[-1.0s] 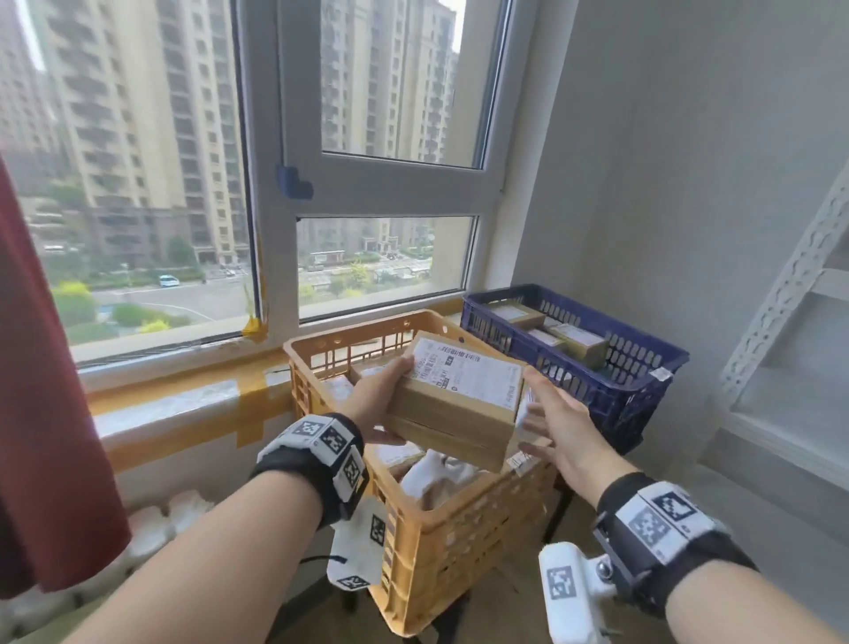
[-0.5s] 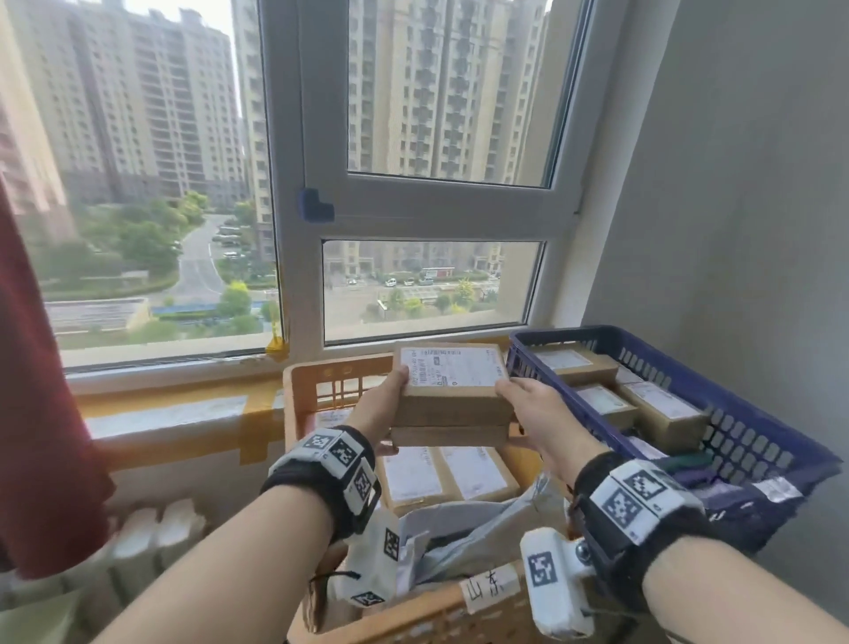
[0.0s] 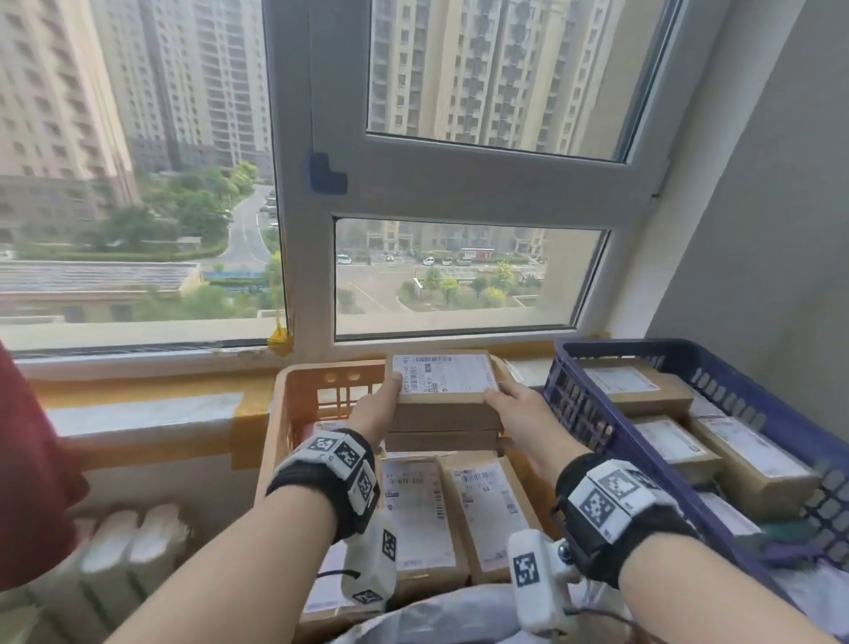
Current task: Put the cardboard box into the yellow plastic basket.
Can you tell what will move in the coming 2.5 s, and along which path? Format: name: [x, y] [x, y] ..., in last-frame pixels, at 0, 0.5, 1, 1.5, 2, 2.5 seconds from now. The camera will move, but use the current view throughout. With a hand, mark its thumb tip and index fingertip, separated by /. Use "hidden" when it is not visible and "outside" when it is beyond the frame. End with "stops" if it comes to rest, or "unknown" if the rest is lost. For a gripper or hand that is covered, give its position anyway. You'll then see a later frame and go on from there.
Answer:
brown cardboard box with white label: [443, 397] [373, 406] [420, 411] [457, 409] stops
left hand: [398, 368]/[398, 400] [334, 376]/[332, 405] [386, 408]/[375, 421] [434, 393]/[425, 419] [427, 399]/[415, 430] [430, 395]/[419, 416]
right hand: [483, 388]/[474, 388] [410, 399]/[411, 395] [455, 398]/[461, 378] [491, 397]/[482, 400] [490, 394]/[476, 391] [492, 393]/[484, 402]

